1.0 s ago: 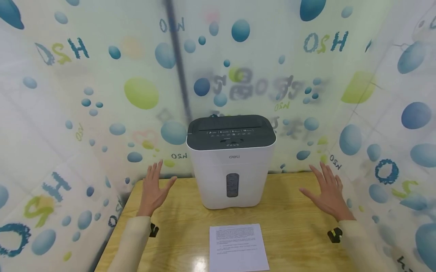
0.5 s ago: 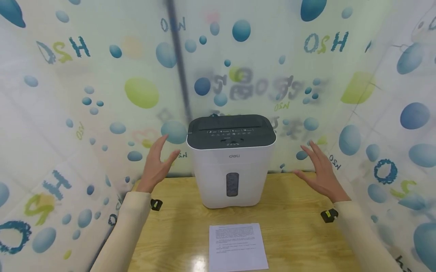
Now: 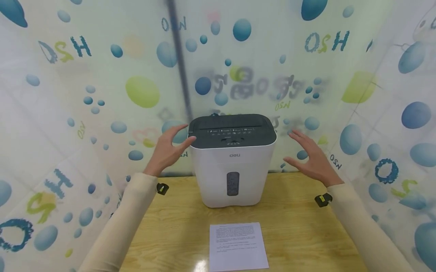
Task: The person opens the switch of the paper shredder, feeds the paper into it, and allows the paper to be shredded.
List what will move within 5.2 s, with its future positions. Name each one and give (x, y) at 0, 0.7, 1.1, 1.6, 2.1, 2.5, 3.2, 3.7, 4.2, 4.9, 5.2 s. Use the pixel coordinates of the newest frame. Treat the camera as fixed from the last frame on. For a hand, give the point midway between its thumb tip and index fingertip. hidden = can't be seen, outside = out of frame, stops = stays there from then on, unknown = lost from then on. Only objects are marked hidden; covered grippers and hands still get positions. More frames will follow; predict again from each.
left hand: (187, 132) (211, 130) (224, 137) (232, 144) (232, 147) (231, 148) (231, 148) (230, 148) (233, 144) (229, 133) (217, 126)
right hand: (284, 147) (269, 145) (265, 146) (265, 147) (265, 147) (265, 147) (265, 147) (265, 147) (265, 147) (266, 143) (271, 139)

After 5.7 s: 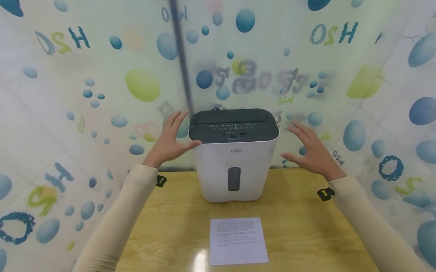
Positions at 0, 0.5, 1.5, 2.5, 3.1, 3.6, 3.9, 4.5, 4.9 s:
left hand: (190, 128) (175, 153) (192, 193) (218, 231) (222, 243) (222, 242) (222, 242) (218, 235) (211, 230)
right hand: (282, 142) (285, 157) (269, 194) (250, 226) (247, 235) (246, 236) (248, 230) (252, 227) (254, 225)

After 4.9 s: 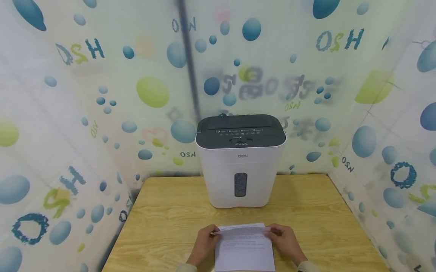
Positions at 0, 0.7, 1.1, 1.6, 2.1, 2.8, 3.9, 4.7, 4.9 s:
printed white paper sheet: (243, 249) (244, 238) (244, 226) (245, 214) (246, 199) (246, 178) (245, 131) (242, 109) (242, 108)
left hand: (217, 236) (216, 225) (217, 214) (216, 203) (215, 190) (212, 170) (208, 121) (208, 101) (208, 99)
right hand: (261, 232) (265, 224) (265, 212) (266, 200) (268, 188) (273, 167) (275, 117) (271, 94) (269, 93)

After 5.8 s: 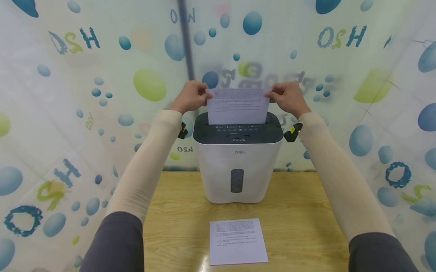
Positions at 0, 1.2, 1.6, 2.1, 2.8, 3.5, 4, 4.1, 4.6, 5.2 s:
printed white paper sheet: (238, 107) (239, 115) (239, 118) (238, 122) hidden hidden hidden hidden hidden hidden
left hand: (206, 97) (209, 113) (211, 115) (213, 107) (196, 107) (184, 137) (185, 160) (186, 163) (191, 180) (201, 196)
right hand: (262, 95) (262, 110) (260, 111) (258, 108) (272, 111) (286, 142) (284, 163) (283, 166) (272, 184) (262, 199)

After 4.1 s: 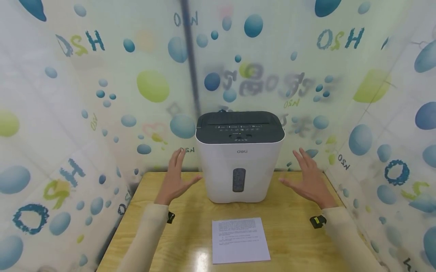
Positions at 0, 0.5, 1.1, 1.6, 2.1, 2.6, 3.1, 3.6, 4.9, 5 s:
left hand: (189, 163) (194, 179) (204, 195) (213, 209) (220, 225) (227, 238) (227, 243) (228, 243) (218, 232) (218, 231)
right hand: (284, 165) (274, 182) (263, 198) (256, 210) (249, 224) (244, 235) (245, 237) (245, 234) (254, 227) (254, 227)

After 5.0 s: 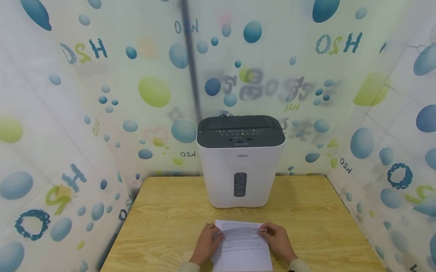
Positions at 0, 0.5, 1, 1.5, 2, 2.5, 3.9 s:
printed white paper sheet: (242, 249) (242, 246) (243, 243) (241, 236) (242, 225) (242, 215) (240, 196)
left hand: (220, 236) (218, 230) (219, 228) (217, 223) (217, 215) (216, 206) (215, 187)
right hand: (256, 232) (257, 226) (259, 223) (260, 217) (259, 209) (261, 200) (262, 183)

